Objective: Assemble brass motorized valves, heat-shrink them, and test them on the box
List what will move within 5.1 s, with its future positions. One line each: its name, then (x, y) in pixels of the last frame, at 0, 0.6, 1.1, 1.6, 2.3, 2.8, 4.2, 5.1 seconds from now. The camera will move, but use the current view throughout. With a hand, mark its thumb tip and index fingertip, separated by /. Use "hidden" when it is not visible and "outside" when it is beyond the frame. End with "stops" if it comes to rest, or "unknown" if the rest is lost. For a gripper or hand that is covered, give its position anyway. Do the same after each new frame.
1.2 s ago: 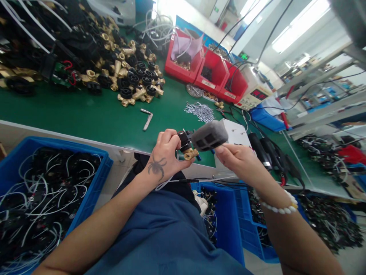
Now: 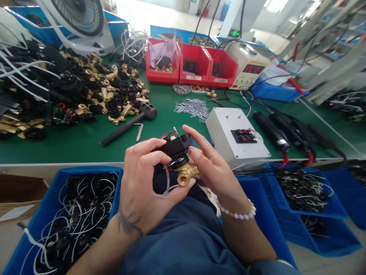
black rubber mallet: (133, 123) (133, 123) (133, 123) (133, 123) (133, 123) (133, 123) (136, 121) (214, 140)
black motorized valve with brass body: (180, 157) (205, 162) (207, 164) (203, 163) (203, 162) (207, 165) (148, 157) (174, 147)
left hand: (184, 174)/(173, 161) (217, 192)/(207, 171) (197, 170)/(203, 172) (215, 196)/(199, 153) (216, 198)/(205, 159) (217, 202)/(207, 157) (167, 187)/(132, 168) (184, 158)/(167, 154)
right hand: (189, 149)/(180, 128) (213, 165)/(206, 136) (214, 165)/(209, 139) (214, 160)/(202, 139) (215, 159)/(208, 140) (214, 172)/(214, 133) (120, 114)/(128, 124) (211, 140)/(222, 156)

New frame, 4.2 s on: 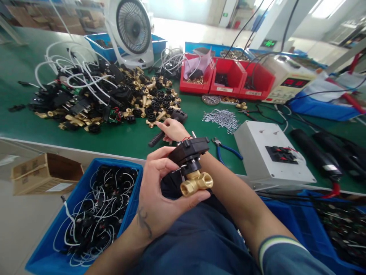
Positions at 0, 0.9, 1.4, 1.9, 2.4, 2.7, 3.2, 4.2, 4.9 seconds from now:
black rubber mallet: (169, 127) (250, 155) (227, 159) (257, 144) (174, 125) (164, 124) stops
black motorized valve with brass body: (191, 162) (203, 155) (201, 155) (203, 154) (197, 155) (205, 157) (231, 166) (233, 176) (239, 190)
left hand: (206, 192)/(177, 169) (211, 168)/(196, 161) (211, 167)/(197, 160) (210, 167)/(196, 160) (207, 172)/(188, 156) (214, 176)/(202, 160) (223, 172)/(227, 174) (247, 199)/(224, 161) (253, 217)/(234, 172)
right hand: (158, 119)/(162, 129) (250, 156)/(257, 173) (232, 163)/(253, 175) (247, 150)/(255, 166) (175, 125)/(177, 135) (220, 149)/(201, 132) (235, 169)/(232, 147) (257, 133)/(259, 131) (260, 129)/(260, 130)

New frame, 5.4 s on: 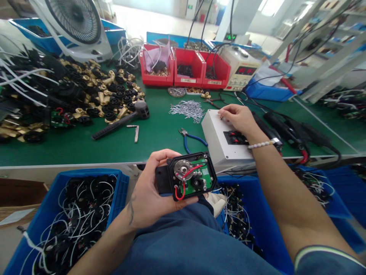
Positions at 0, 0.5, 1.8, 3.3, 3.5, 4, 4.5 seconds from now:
black motorized valve with brass body: (186, 176) (188, 178) (186, 165) (178, 163) stops
left hand: (199, 198)/(182, 158) (199, 200)/(182, 159) (173, 151)/(184, 153) (164, 148)/(181, 149) (165, 148)/(183, 151) (161, 152)/(182, 156) (160, 151)/(182, 156)
right hand: (219, 113)/(218, 115) (218, 112)/(218, 115) (220, 108)/(222, 117) (222, 106)/(221, 117) (222, 108)/(222, 117) (221, 109)/(222, 116) (219, 111)/(219, 112)

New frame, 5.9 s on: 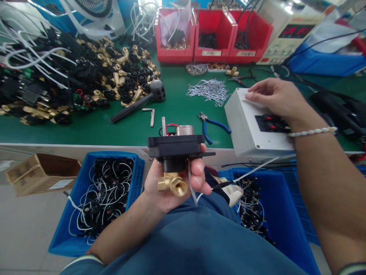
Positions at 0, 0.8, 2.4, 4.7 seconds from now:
black motorized valve with brass body: (176, 156) (183, 158) (208, 154) outside
left hand: (183, 141)/(202, 149) (191, 148)/(208, 148) (199, 138)/(207, 142) (254, 201)/(241, 195)
right hand: (243, 99)/(246, 94) (250, 91)/(249, 94) (249, 90)/(250, 96) unknown

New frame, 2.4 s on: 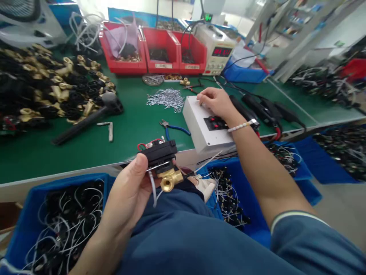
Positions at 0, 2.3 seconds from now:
black motorized valve with brass body: (161, 160) (291, 213)
left hand: (145, 148)/(162, 148) (214, 190)/(207, 187)
right hand: (196, 97)/(197, 101) outside

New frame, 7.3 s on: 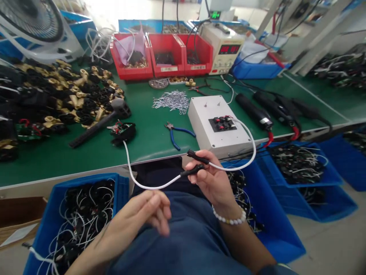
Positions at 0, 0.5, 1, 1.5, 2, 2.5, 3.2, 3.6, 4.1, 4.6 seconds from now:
black actuator with circuit board and white cable: (122, 133) (122, 133) (122, 133) (122, 133) (124, 131) (159, 153) (152, 166) (158, 169) (162, 171) (165, 175)
white test lead with black connector: (250, 159) (238, 162) (243, 154) (240, 152) (209, 159) stops
left hand: (165, 198)/(167, 208) (180, 178)/(183, 176) (178, 177)/(182, 173) (178, 178)/(181, 178) (133, 133)/(118, 126) (166, 169)/(150, 137) (166, 187)/(146, 147) (170, 188)/(151, 147) (172, 191)/(152, 150) (173, 195)/(152, 154)
right hand: (197, 173)/(195, 155) (200, 166)/(194, 151) (213, 165)/(200, 163) (199, 175)/(191, 172) (204, 151)/(204, 156) (202, 103)/(205, 105) (203, 108)/(209, 105) (203, 105)/(206, 103) stops

